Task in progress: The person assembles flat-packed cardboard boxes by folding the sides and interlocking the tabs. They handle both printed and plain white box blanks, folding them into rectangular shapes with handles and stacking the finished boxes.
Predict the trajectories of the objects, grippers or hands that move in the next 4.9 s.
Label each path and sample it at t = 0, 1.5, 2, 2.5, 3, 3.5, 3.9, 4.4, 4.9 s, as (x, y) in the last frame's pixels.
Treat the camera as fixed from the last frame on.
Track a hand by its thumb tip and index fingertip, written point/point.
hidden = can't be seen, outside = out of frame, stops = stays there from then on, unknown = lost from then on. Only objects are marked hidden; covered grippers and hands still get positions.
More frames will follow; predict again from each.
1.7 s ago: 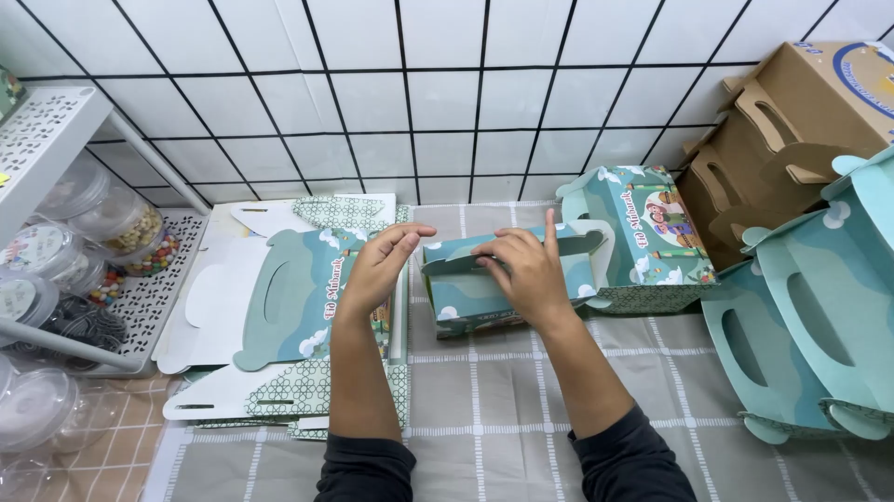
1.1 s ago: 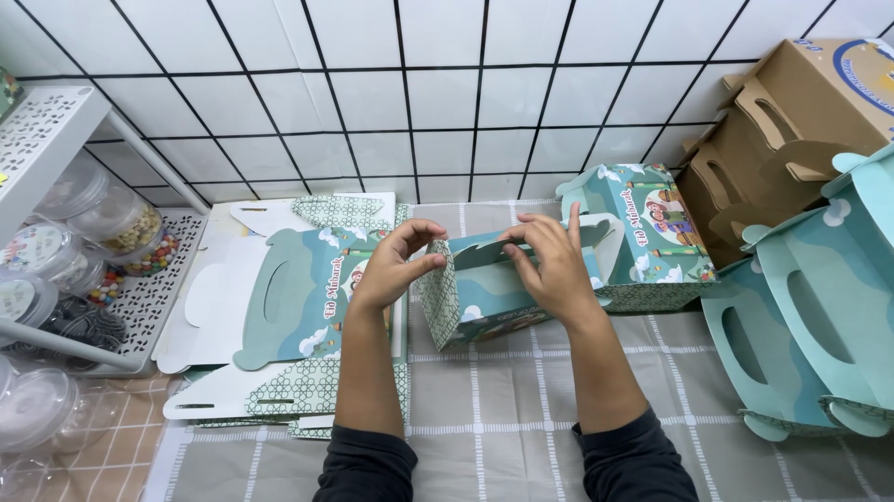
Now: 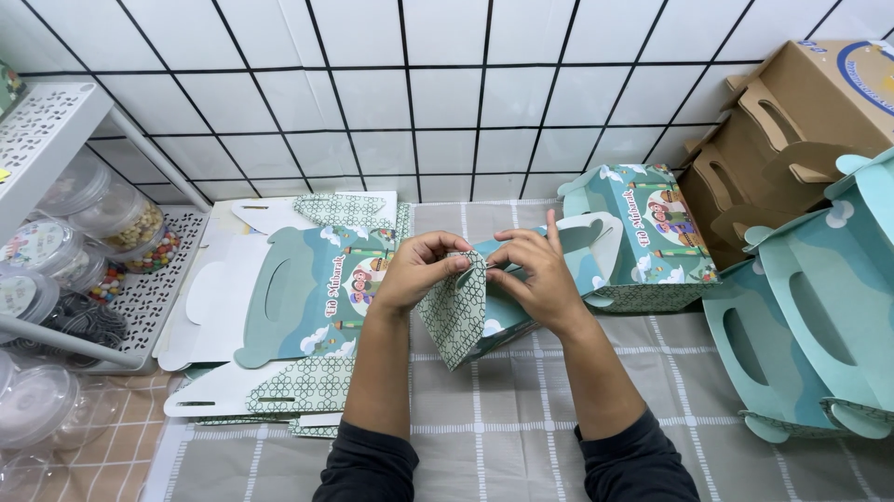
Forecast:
teal Eid Mubarak gable box: (510, 296) (505, 278) (504, 280) (452, 237) (479, 231) (480, 240) (477, 243) (477, 261) (502, 277)
left hand: (469, 265)/(469, 249) (435, 250)/(436, 247) (443, 243)/(443, 243) (400, 222)/(399, 222) (492, 278)/(492, 261) (444, 237)/(430, 217) (438, 239)/(416, 208) (430, 238)/(400, 196) (431, 254)/(433, 216)
right hand: (481, 272)/(489, 269) (514, 244)/(512, 231) (505, 249)/(506, 234) (508, 244)/(506, 223) (497, 256)/(497, 233) (486, 271)/(489, 263) (496, 272)/(499, 272) (543, 267)/(517, 252) (541, 247)/(538, 237)

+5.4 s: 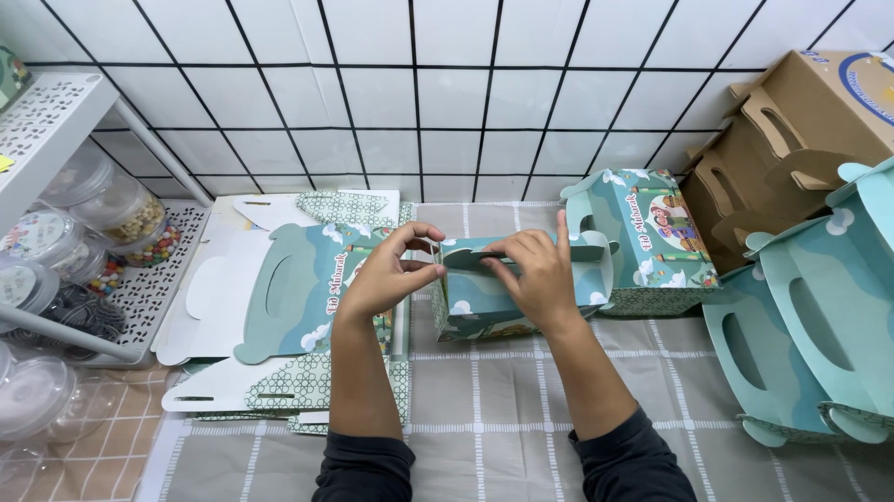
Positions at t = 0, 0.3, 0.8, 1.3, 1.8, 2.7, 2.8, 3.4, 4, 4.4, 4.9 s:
teal Eid Mubarak gable box: (514, 286) (515, 291) (509, 304) (505, 304) (498, 288) (509, 297) (509, 297) (509, 298) (489, 280) stops
left hand: (444, 270)/(442, 240) (444, 268)/(448, 252) (458, 281)/(463, 275) (456, 279)/(464, 270) (430, 244)/(437, 236) (430, 262)/(439, 245) (435, 268)/(438, 240) (455, 279)/(451, 261) (425, 222)/(430, 222) (419, 219)/(421, 225) (421, 235)/(426, 228)
right hand: (485, 257)/(488, 251) (480, 266)/(485, 258) (482, 283)/(485, 281) (479, 285)/(482, 281) (510, 253)/(514, 240) (485, 269)/(483, 265) (484, 270)/(483, 265) (485, 267)/(482, 262) (529, 239)/(518, 228) (578, 240)/(565, 230) (565, 254)/(559, 242)

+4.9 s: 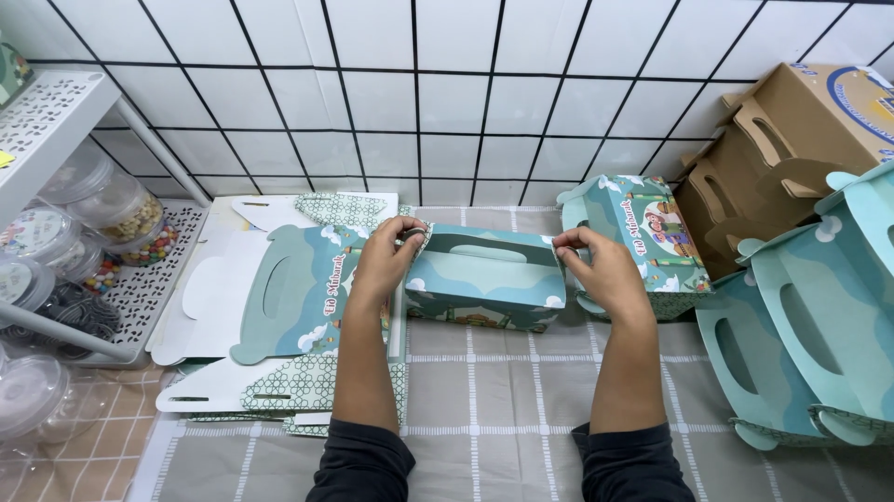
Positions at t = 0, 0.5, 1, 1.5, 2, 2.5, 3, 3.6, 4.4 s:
teal Eid Mubarak gable box: (486, 278) (488, 276) (492, 274) (492, 272) (494, 272) (487, 277) (479, 254) (472, 231) (674, 154)
left hand: (420, 237)/(425, 230) (425, 232)/(427, 231) (426, 233)/(426, 230) (441, 240)/(436, 221) (444, 244)/(435, 231) (442, 258)/(444, 240) (441, 231)/(447, 232) (436, 221)/(444, 224) (436, 221)/(413, 184)
right hand: (562, 256)/(556, 245) (566, 245)/(563, 242) (574, 242)/(568, 238) (564, 240)/(560, 225) (560, 236)/(558, 224) (543, 240)/(545, 238) (515, 276)/(513, 256) (481, 302)/(481, 282) (613, 226)/(635, 213)

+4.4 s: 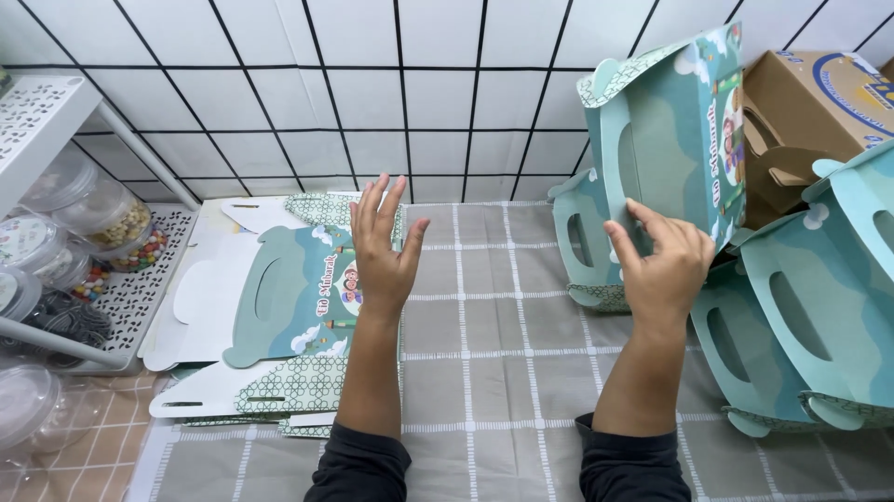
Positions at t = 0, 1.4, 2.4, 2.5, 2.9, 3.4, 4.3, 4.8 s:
teal Eid Mubarak gable box: (668, 146) (662, 169) (482, 182) (489, 185) (525, 180) (677, 199) stops
left hand: (428, 218)/(404, 180) (447, 226)/(412, 178) (456, 233)/(429, 213) (455, 235)/(449, 221) (470, 225)/(465, 199) (464, 232)/(469, 204) stops
right hand: (607, 220)/(629, 206) (616, 237)/(633, 216) (506, 291)/(519, 247) (519, 286)/(525, 260) (551, 257)/(570, 251) (628, 250)/(651, 247) (631, 254)/(635, 238) (638, 244)/(643, 223)

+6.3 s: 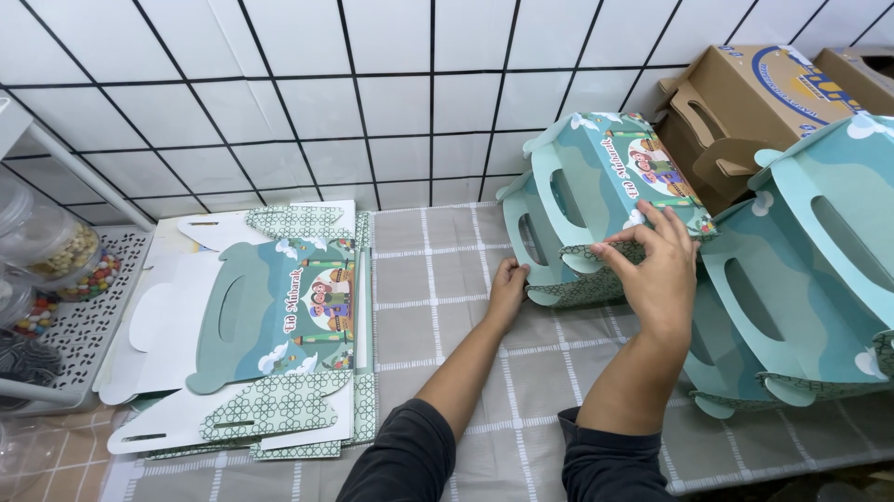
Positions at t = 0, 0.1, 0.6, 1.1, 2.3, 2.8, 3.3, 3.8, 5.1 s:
left hand: (526, 267)/(527, 265) (527, 265)/(530, 264) (565, 301)/(543, 253) (568, 305)/(522, 243) (574, 302)/(533, 248) (567, 296)/(532, 245) (571, 296)/(524, 245) (574, 299)/(527, 246) (569, 299)/(552, 274)
right hand: (593, 245)/(607, 244) (594, 246)/(608, 244) (595, 246)/(609, 244) (599, 243)/(613, 241) (594, 236)/(610, 238) (624, 226)/(666, 197) (660, 216)/(695, 197) (695, 229)/(681, 232) (619, 235)/(646, 203)

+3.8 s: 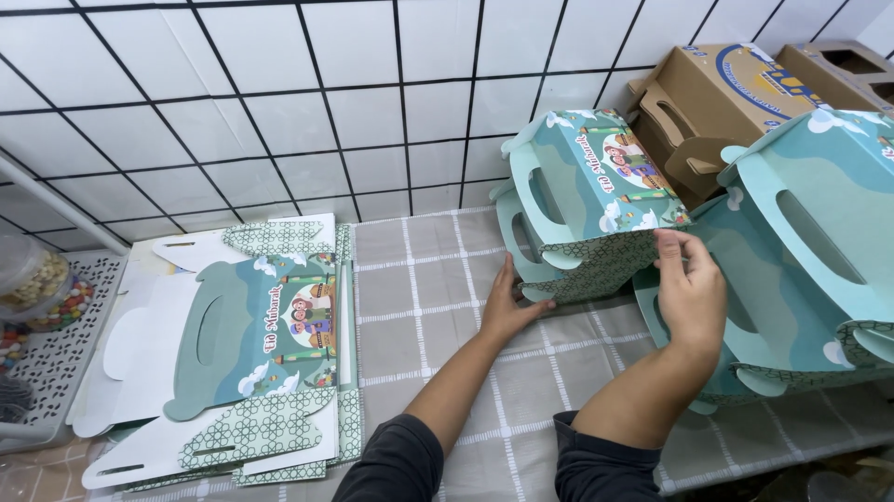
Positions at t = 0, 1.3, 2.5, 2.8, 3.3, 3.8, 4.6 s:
left hand: (559, 305)/(511, 254) (554, 306)/(536, 281) (403, 278)/(384, 263) (420, 285)/(407, 270) (390, 276)/(376, 250) (244, 286)/(207, 278) (247, 286)/(202, 278)
right hand: (670, 232)/(658, 236) (596, 241)/(622, 208) (414, 279)/(419, 255) (421, 304)/(424, 273) (421, 296)/(433, 265) (419, 295)/(432, 265) (433, 294)/(429, 286)

